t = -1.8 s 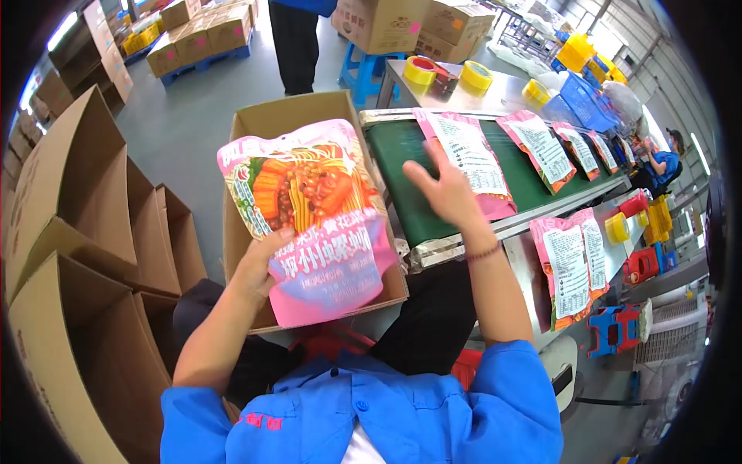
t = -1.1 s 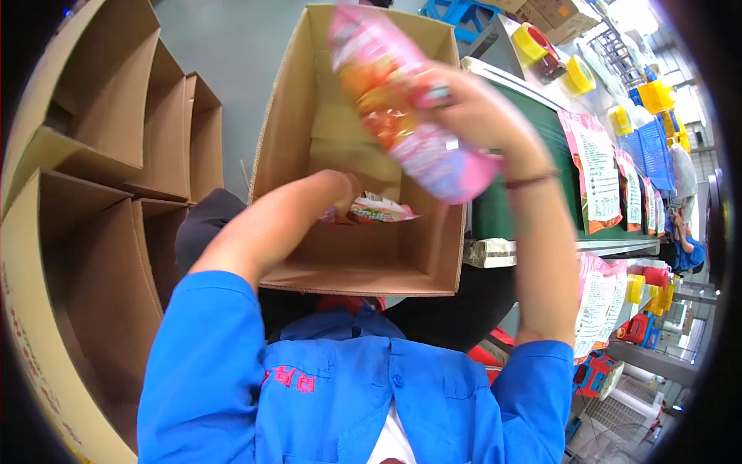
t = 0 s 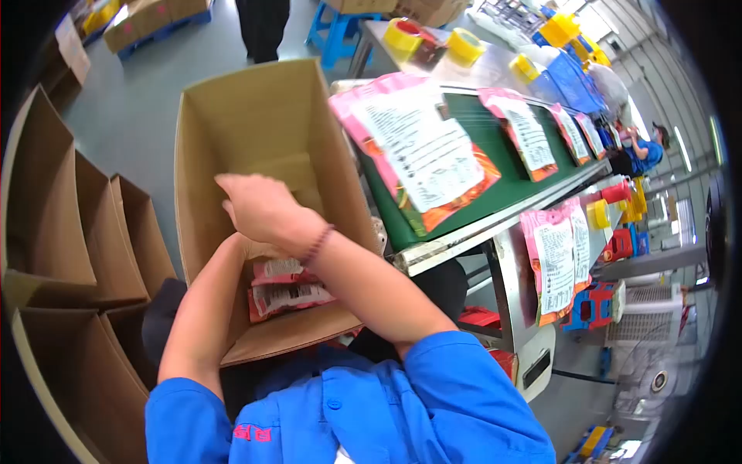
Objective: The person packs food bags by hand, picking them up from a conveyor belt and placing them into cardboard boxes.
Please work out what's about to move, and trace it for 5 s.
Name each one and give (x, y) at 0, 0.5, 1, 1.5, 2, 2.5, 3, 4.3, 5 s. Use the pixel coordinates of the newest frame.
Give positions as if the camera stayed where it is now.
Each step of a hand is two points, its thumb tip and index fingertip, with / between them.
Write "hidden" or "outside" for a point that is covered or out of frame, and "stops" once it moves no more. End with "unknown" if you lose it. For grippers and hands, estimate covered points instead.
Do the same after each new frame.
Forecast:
pink noodle bag: (415, 148) (371, 163) (259, 154) (270, 257) (263, 266) (350, 278) stops
pink noodle bag: (519, 131) (503, 134) (463, 91) (273, 213) (283, 226) (304, 240) stops
pink noodle bag: (568, 133) (568, 133) (568, 133) (568, 133) (568, 133) (568, 133) (472, 142) (263, 227) (315, 208)
pink noodle bag: (551, 264) (551, 264) (551, 264) (551, 264) (551, 264) (558, 259) (552, 254) (276, 188) (314, 176)
left hand: (298, 238)/(306, 235) (353, 161)/(358, 155) (253, 171)/(252, 164) (287, 264)/(286, 252) (294, 263)/(297, 252) (368, 146)/(369, 154) (486, 137)/(472, 143) (274, 229)/(272, 223) (346, 134)/(341, 146)
right hand: (245, 208)/(242, 192) (477, 149)/(509, 116) (486, 92)/(483, 80) (273, 221)/(273, 209) (265, 241)/(259, 225) (554, 266)/(589, 244) (557, 275)/(575, 256) (276, 183)/(264, 169) (528, 138)/(528, 110)

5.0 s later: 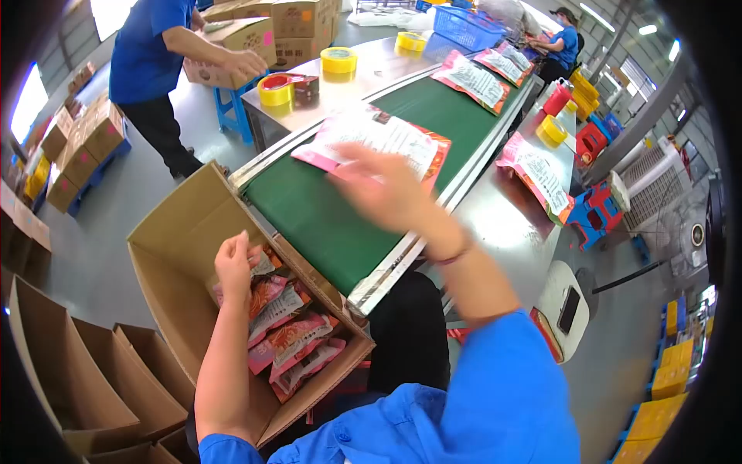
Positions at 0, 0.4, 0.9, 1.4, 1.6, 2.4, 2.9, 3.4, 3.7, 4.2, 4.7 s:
pink noodle bag: (377, 145) (373, 159) (352, 179) (204, 234) (227, 256) (234, 269) (275, 240) stops
pink noodle bag: (536, 176) (539, 166) (543, 153) (437, 62) (241, 105) (208, 243) (285, 212) stops
pink noodle bag: (472, 81) (472, 81) (472, 81) (472, 81) (472, 81) (472, 81) (371, 158) (330, 185) (338, 172) (383, 294) (390, 325)
pink noodle bag: (506, 64) (506, 64) (506, 64) (506, 64) (506, 64) (506, 64) (506, 64) (506, 64) (470, 73) (456, 76) (355, 299)
left hand: (247, 235)/(251, 243) (322, 164)/(307, 193) (336, 158)/(321, 174) (217, 238)/(218, 230) (236, 246)/(233, 239) (254, 274)/(245, 265) (326, 145)/(294, 159) (349, 139)/(343, 146) (377, 136)/(348, 136) (378, 306)/(378, 269) (404, 341)/(395, 337)
right hand: (342, 182)/(334, 154) (541, 191)/(547, 156) (554, 155)/(547, 139) (506, 88)/(496, 63) (294, 117)/(280, 95) (210, 227)/(209, 222) (388, 119)/(395, 84) (439, 138)/(442, 84) (474, 82)/(474, 49) (480, 69)/(466, 46) (387, 281)/(349, 280)

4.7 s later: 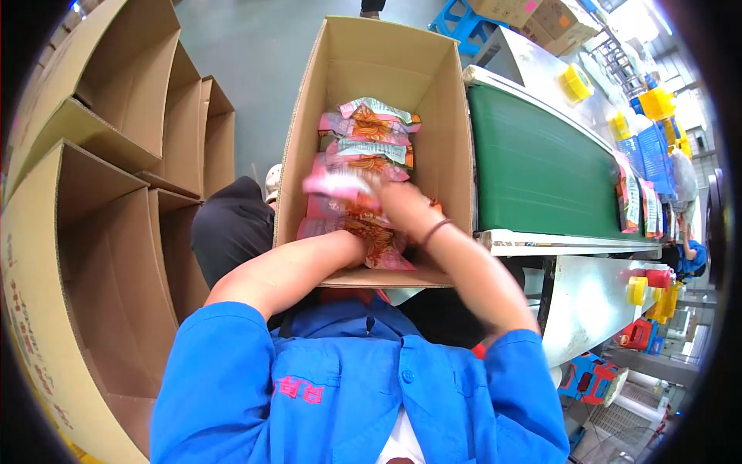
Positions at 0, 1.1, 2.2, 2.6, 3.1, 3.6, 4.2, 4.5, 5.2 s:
pink noodle bag: (354, 188) (376, 225) stops
pink noodle bag: (627, 194) (627, 194) (627, 194) (627, 194) (458, 135) (358, 154) (348, 192) (339, 200) hidden
pink noodle bag: (649, 209) (649, 209) (649, 209) (649, 209) (609, 175) (606, 158) (361, 160) (357, 164) hidden
left hand: (360, 257)/(360, 252) (376, 215)/(383, 209) (369, 228)/(371, 221) (390, 205)/(397, 185) (441, 127)/(452, 133) (350, 159)/(359, 143) (339, 206)/(342, 197) (353, 189)/(354, 179) (368, 212)/(364, 205)
right hand: (387, 207)/(368, 181) (346, 190)/(346, 183) (338, 192)/(336, 194) (337, 189)/(335, 183) (585, 156)/(612, 141) (610, 172)/(622, 161) (398, 173)/(397, 168) (388, 180)/(389, 167) (327, 174)/(329, 185)

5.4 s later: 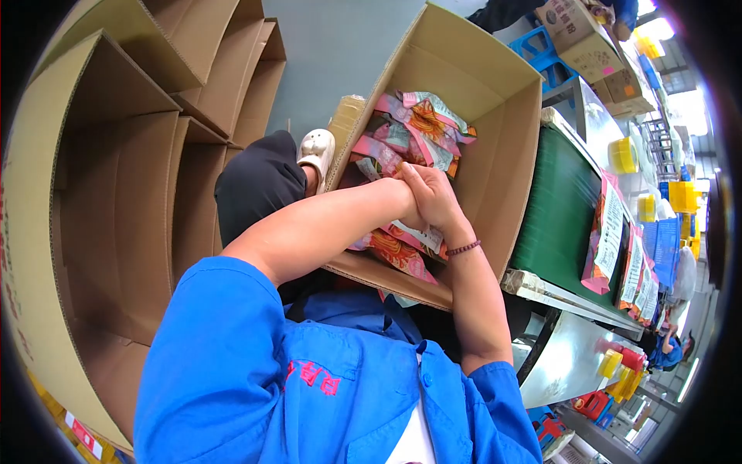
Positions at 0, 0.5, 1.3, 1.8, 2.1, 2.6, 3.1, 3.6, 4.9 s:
pink noodle bag: (603, 232) (603, 232) (548, 197) (480, 90) (430, 135) (437, 135) stops
pink noodle bag: (631, 267) (631, 267) (627, 245) (648, 187) (520, 53) (464, 122) (475, 139) stops
pink noodle bag: (645, 288) (645, 288) (645, 288) (645, 288) (645, 288) (645, 288) (621, 238) (604, 223) (439, 101)
pink noodle bag: hidden (653, 283) (653, 283) (653, 283) (653, 283) (653, 283) (653, 283) (653, 283) (512, 44)
left hand: (417, 217)/(413, 207) (429, 209)/(423, 202) (525, 175)/(513, 183) (461, 101)/(469, 88) (416, 146)/(431, 145) (444, 180)/(446, 175) (548, 213)/(536, 202) (582, 180)/(550, 168) (438, 101)/(438, 99)
right hand: (404, 168)/(396, 180) (306, 234)/(337, 199) (609, 226)/(641, 221) (651, 209)/(650, 203) (531, 83)/(534, 71) (470, 150)/(476, 130) (611, 256)/(626, 250) (614, 262)/(637, 252) (547, 63)/(537, 41)

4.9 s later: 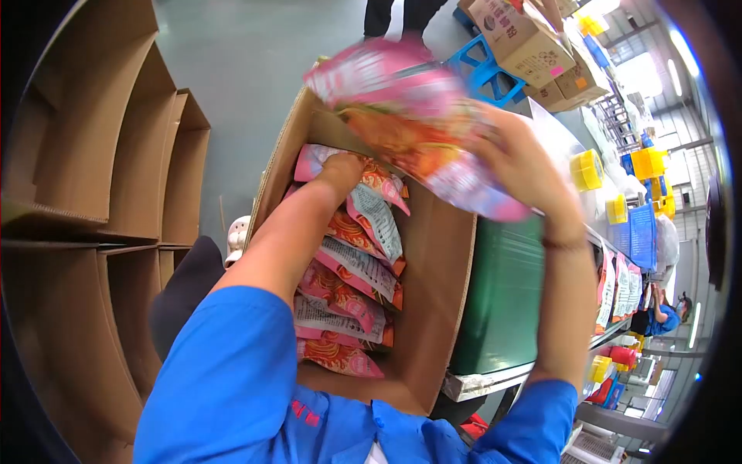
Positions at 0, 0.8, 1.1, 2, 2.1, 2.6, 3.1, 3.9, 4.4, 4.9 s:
pink noodle bag: (354, 174) (358, 193) stops
pink noodle bag: (412, 128) (391, 173) stops
pink noodle bag: (605, 290) (605, 290) (584, 300) (534, 306) (522, 293) (375, 318) (319, 354) (340, 366) stops
pink noodle bag: (620, 288) (620, 288) (620, 288) (592, 281) (585, 276) (586, 263) (343, 326) (365, 349) stops
left hand: (353, 174)/(354, 169) (351, 214)/(359, 184) (459, 316)/(464, 285) (550, 312)/(533, 292) (534, 305)/(520, 288) (360, 349)/(396, 321) (336, 367)/(337, 353) (404, 374)/(409, 360) (416, 407)/(444, 395) outside/(430, 460)
right hand: (469, 142)/(454, 107) (561, 260)/(584, 236) (548, 317)/(592, 304) (589, 312)/(615, 299) (580, 307)/(610, 288) (599, 296)/(606, 280) (382, 367)/(353, 344) (260, 461)/(270, 413) outside/(358, 439) outside/(409, 449)

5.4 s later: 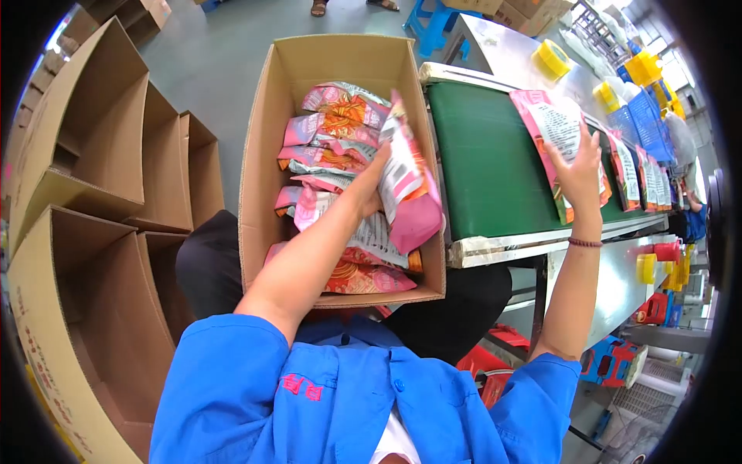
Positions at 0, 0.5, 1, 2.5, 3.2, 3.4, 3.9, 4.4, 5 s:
pink noodle bag: (408, 174) (361, 153) (343, 206) (340, 217) stops
pink noodle bag: (562, 151) (546, 119) (491, 45) (337, 173) stops
pink noodle bag: (624, 171) (624, 171) (624, 171) (506, 141) (359, 61) (345, 61) (317, 158) (332, 155) (332, 155)
pink noodle bag: (647, 180) (647, 180) (647, 180) (647, 180) (589, 143) (562, 97) (352, 133) (359, 129) (359, 129)
pink noodle bag: (659, 186) (659, 186) (659, 186) (659, 186) (659, 186) (659, 186) (659, 186) (659, 186) (562, 151)
left hand: (387, 143)/(410, 154) (353, 136)/(403, 148) (352, 194)/(336, 182) (465, 115)/(438, 115) (372, 80)/(372, 61) (326, 86)/(329, 62) (322, 170)/(329, 159) (367, 153)/(371, 141) (529, 133)/(501, 127)
right hand: (552, 144)/(583, 122) (541, 146)/(554, 113) (479, 83)/(483, 44) (499, 180)/(535, 142) (581, 154)/(594, 129) (574, 118)/(581, 84) (367, 154)/(351, 130) (559, 84)/(570, 64) (545, 196)/(581, 168)

